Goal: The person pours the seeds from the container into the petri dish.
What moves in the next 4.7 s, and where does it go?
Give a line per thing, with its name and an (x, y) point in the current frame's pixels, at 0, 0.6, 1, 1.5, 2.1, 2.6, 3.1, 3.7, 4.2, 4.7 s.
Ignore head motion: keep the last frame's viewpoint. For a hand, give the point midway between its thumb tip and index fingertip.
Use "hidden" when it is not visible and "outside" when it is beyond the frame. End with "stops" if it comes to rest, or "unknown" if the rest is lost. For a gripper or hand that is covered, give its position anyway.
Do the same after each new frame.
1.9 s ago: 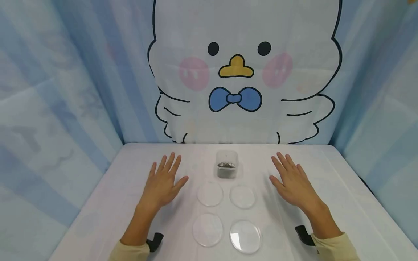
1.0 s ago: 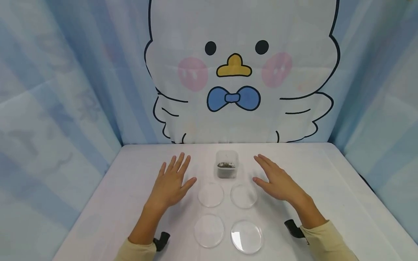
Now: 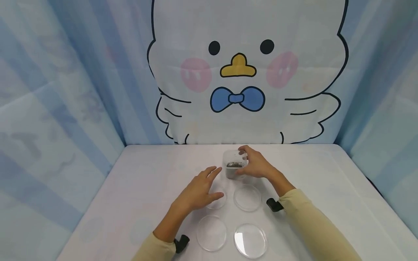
clear square plastic seed container: (234, 164) (262, 162) (272, 168) (273, 174) (269, 179) (266, 182) (264, 184) (260, 183) stops
left hand: (223, 180) (240, 189) (246, 194) stops
right hand: (238, 160) (266, 161) (275, 168) (275, 173) (270, 177) (266, 180) (262, 182) (259, 183) stops

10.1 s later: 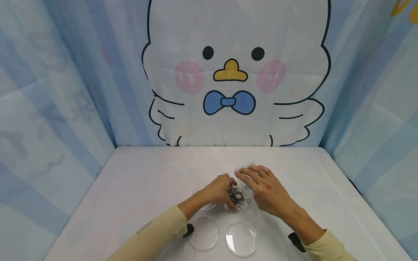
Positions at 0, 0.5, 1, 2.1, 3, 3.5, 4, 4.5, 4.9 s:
clear square plastic seed container: (248, 180) (248, 180) (249, 179) (244, 166) (241, 165) stops
clear round petri dish lid: (205, 197) (205, 197) (205, 197) (205, 197) (205, 197) (205, 197) (205, 197) (203, 195) (201, 188)
left hand: (237, 197) (237, 197) (238, 196) (237, 196) (239, 194) (215, 187) (206, 194) (204, 191) (206, 185)
right hand: (245, 181) (245, 182) (245, 181) (249, 161) (255, 163) (245, 188) (240, 195) stops

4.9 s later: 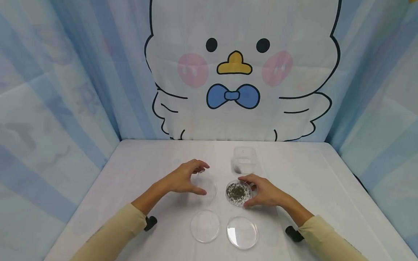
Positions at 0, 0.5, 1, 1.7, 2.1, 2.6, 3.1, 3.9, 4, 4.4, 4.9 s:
clear round petri dish lid: (203, 183) (209, 185) (223, 183) (241, 190) stops
left hand: (209, 180) (216, 181) (228, 181) (249, 192) (252, 196) (251, 197) (250, 194) (242, 210) (243, 216) (246, 228) (246, 230)
right hand: (242, 191) (242, 191) (245, 191) (258, 187) (260, 186) (261, 186) (262, 184) (257, 160) (255, 160) (251, 159) (256, 161)

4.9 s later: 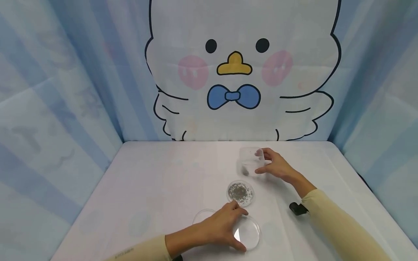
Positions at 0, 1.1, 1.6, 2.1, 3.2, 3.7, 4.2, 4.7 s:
clear square plastic seed container: (251, 162) (271, 188) (273, 199) (270, 208) (267, 213) (265, 212) (262, 211) (260, 211)
right hand: (257, 161) (276, 188) (278, 197) (272, 207) (267, 216) (266, 216) (265, 215) (263, 218)

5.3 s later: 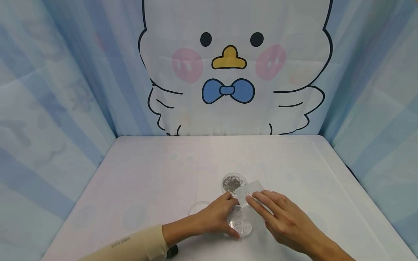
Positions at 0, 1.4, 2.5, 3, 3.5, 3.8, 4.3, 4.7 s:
clear square plastic seed container: (254, 202) (252, 201) (252, 201) (252, 203) (251, 203) (252, 202) (261, 174) (244, 158)
left hand: (241, 219) (241, 218) (241, 218) (241, 220) (240, 219) (242, 218) (239, 207) (213, 200)
right hand: (257, 206) (255, 205) (254, 205) (255, 209) (254, 210) (254, 208) (265, 174) (251, 156)

